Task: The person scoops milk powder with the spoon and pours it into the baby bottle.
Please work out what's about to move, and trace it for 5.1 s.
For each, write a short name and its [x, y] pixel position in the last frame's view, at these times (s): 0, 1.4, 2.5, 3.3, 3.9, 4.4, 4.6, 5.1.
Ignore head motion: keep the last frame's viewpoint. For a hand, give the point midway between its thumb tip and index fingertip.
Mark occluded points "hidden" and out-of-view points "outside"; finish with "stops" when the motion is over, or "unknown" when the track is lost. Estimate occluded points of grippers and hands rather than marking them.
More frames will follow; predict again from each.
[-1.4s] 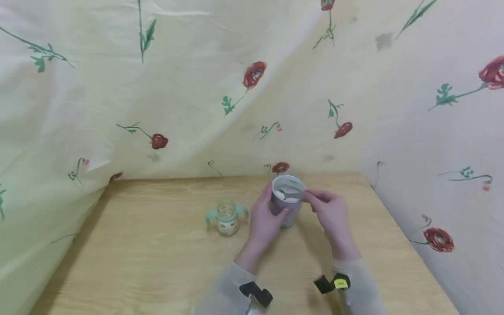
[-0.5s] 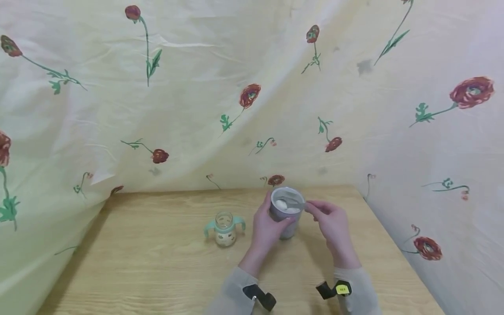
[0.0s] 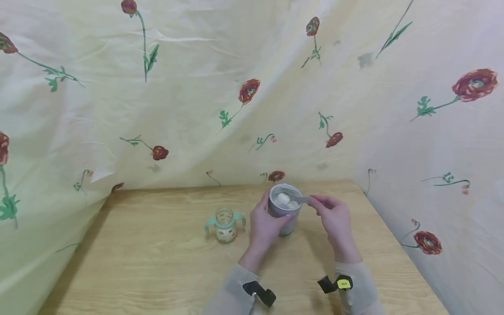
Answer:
metal measuring spoon: [297, 199] [296, 200] [297, 201] [296, 199] [295, 193] [282, 194] [275, 197] [256, 199]
left hand: [291, 200] [288, 201] [286, 202] [284, 199] [265, 197] [237, 203] [232, 206] [228, 211]
right hand: [318, 197] [318, 198] [317, 199] [317, 198] [317, 196] [306, 198] [300, 200] [282, 204]

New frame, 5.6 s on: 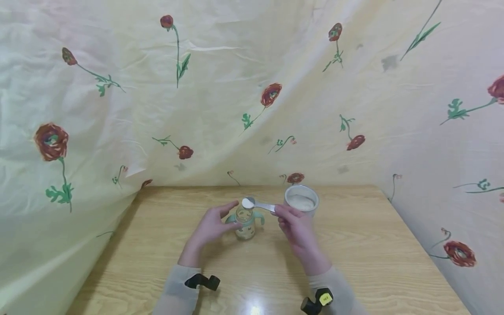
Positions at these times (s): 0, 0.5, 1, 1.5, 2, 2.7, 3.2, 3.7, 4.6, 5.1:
metal measuring spoon: [261, 206] [262, 206] [261, 207] [260, 208] [259, 212] [259, 216] stops
right hand: [284, 208] [283, 208] [282, 208] [281, 209] [278, 212] [275, 218] [273, 221] stops

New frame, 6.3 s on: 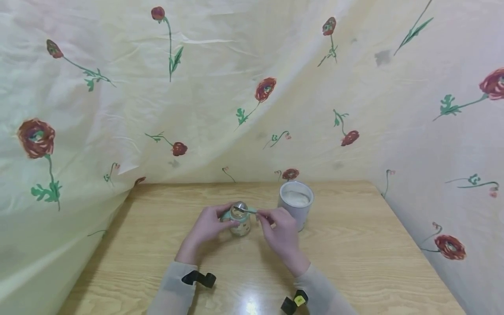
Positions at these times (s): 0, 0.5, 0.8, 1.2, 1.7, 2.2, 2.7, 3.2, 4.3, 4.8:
metal measuring spoon: [250, 211] [252, 210] [255, 207] [264, 198] [291, 188] [306, 189] [306, 193] [301, 196] [299, 197] [298, 199]
left hand: [246, 213] [246, 210] [246, 206] [246, 201] [263, 195] [287, 198] [294, 198] [298, 199] stops
right hand: [266, 215] [269, 211] [274, 208] [287, 201] [314, 190] [326, 189] [320, 194] [314, 197] [309, 197] [304, 201]

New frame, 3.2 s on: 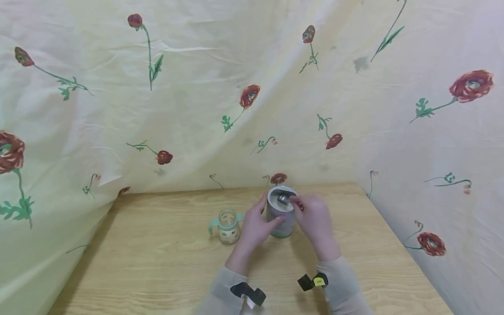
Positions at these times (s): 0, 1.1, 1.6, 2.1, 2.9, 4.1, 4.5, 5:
right hand: [300, 200] [296, 201] [291, 205] [299, 200] [318, 202] stops

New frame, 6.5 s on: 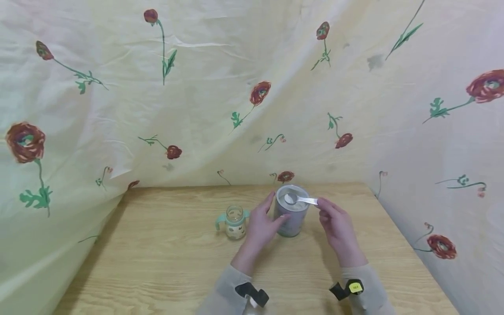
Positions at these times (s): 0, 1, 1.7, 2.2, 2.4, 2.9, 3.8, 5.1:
metal measuring spoon: [304, 200] [299, 195] [280, 194] [257, 201] [252, 204] [249, 208] [247, 213] [247, 214]
left hand: [289, 202] [248, 201] [239, 210] [240, 213] stops
right hand: [326, 200] [322, 198] [303, 198] [280, 204] [274, 206] [271, 208] [265, 215] [264, 217]

